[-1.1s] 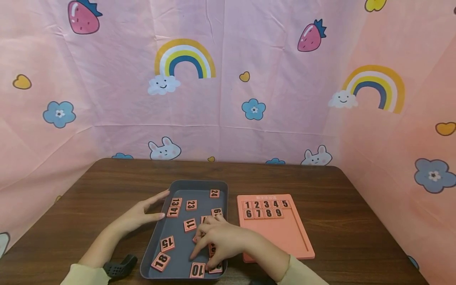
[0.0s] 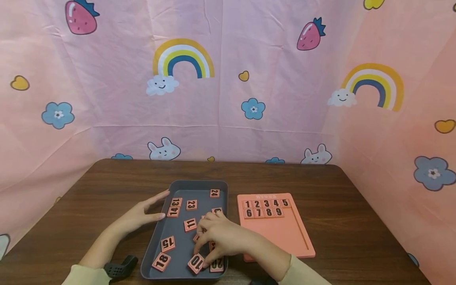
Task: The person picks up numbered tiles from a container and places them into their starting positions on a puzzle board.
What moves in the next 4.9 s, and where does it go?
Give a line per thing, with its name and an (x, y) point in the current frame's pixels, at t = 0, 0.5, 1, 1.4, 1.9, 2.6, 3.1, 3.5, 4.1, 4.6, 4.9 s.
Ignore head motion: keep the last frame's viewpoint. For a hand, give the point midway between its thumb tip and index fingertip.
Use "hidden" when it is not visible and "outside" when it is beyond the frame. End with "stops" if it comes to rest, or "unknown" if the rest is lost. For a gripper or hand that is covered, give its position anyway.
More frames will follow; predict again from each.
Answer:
pink number 10 tile: (197, 264) (219, 235) (252, 212) (273, 207) (287, 209) stops
right hand: (192, 260) (215, 237) (247, 218) (268, 212) (281, 214) (282, 217) (279, 211) (255, 209) (212, 217) (193, 219) (187, 220)

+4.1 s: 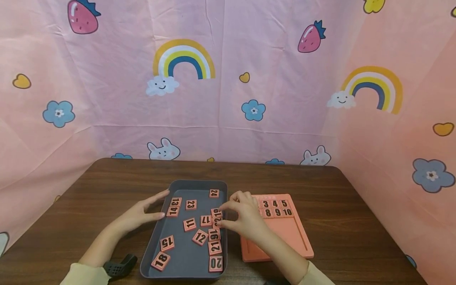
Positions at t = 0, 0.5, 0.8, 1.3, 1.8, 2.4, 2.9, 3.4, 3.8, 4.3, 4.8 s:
pink number 11 tile: (190, 224) (190, 224) (190, 224) (189, 225) (189, 225) (193, 219) (212, 215) (237, 213) (251, 219) (251, 226) (250, 224)
right hand: (212, 217) (193, 219) (187, 220) (185, 223) (187, 225) (190, 221) (209, 219) (234, 217) (248, 224) (248, 230) (246, 229)

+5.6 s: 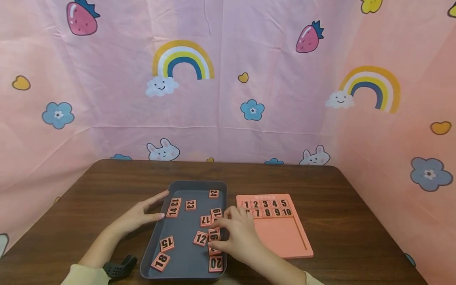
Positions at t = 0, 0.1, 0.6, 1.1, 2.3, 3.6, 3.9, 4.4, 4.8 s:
pink number 12 tile: (201, 238) (201, 238) (201, 238) (199, 239) (234, 224) (260, 223) stops
right hand: (204, 237) (199, 238) (193, 240) (193, 241) (227, 226) (254, 224) (253, 224) (250, 220) (238, 217)

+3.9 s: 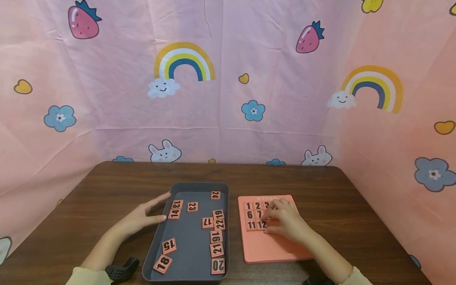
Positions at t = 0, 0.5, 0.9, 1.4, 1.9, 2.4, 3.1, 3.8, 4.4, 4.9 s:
right hand: (255, 226) (252, 222) (240, 219) (220, 221) (199, 216) (184, 205) (177, 203) stops

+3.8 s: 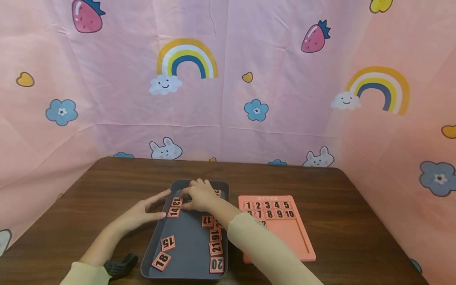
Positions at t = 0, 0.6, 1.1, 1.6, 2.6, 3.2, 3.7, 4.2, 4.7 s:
pink number 13 tile: (177, 202) (178, 203) (179, 201) (191, 203) (265, 224) (276, 224) (276, 225) (273, 222) (273, 222)
right hand: (173, 202) (174, 203) (175, 202) (187, 203) (258, 221) (268, 220) (270, 224) (268, 223) (263, 218)

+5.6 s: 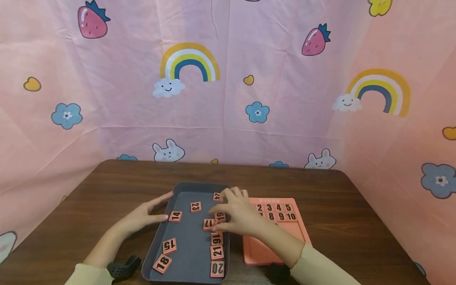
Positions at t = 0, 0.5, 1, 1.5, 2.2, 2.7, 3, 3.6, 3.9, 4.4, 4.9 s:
pink number 14 tile: (175, 216) (175, 216) (175, 216) (175, 216) (173, 218) (173, 219) (172, 228) (178, 226) (183, 223) (207, 216) (235, 220)
right hand: (204, 222) (183, 216) (172, 214) (171, 216) (173, 217) (170, 220) (170, 226) (175, 227) (181, 222) (204, 217) (231, 220)

